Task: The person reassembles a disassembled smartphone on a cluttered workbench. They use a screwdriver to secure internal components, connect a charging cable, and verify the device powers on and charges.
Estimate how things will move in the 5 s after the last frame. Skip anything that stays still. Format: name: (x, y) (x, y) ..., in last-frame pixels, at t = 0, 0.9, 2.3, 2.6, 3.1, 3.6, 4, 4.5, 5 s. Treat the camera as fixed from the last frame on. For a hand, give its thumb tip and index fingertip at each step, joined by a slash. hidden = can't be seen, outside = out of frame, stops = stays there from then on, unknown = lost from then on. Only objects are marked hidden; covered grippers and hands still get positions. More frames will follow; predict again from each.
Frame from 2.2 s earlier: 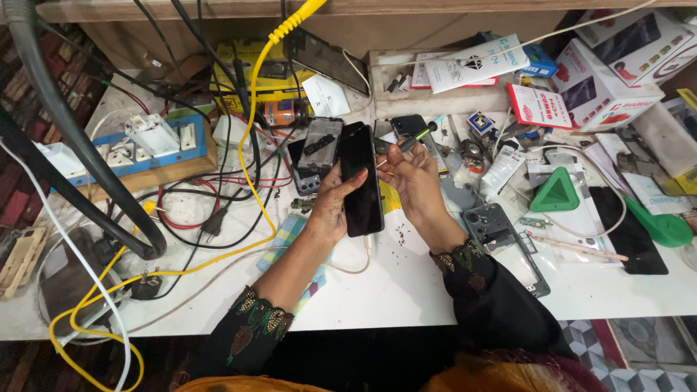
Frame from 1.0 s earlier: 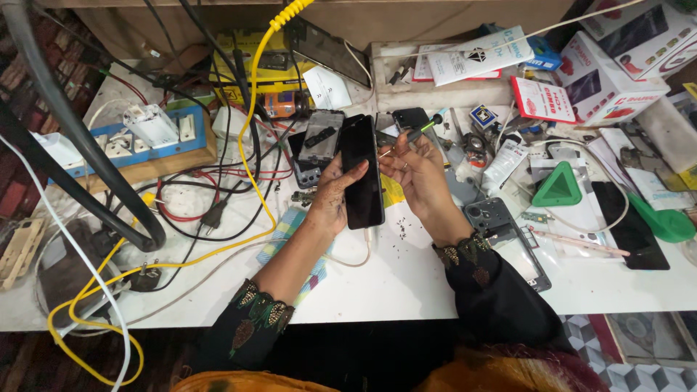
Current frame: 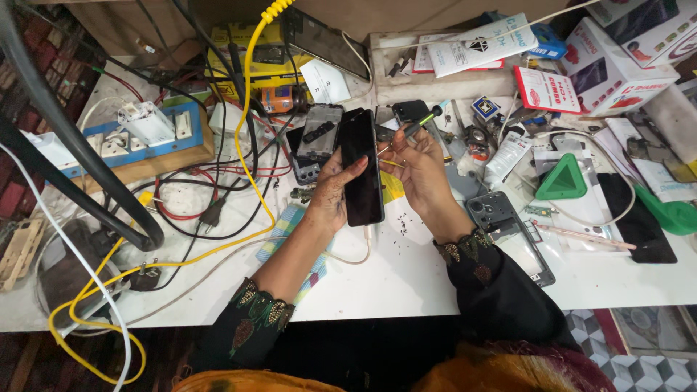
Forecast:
right hand: (400, 132)/(400, 133) (395, 145)/(402, 131) stops

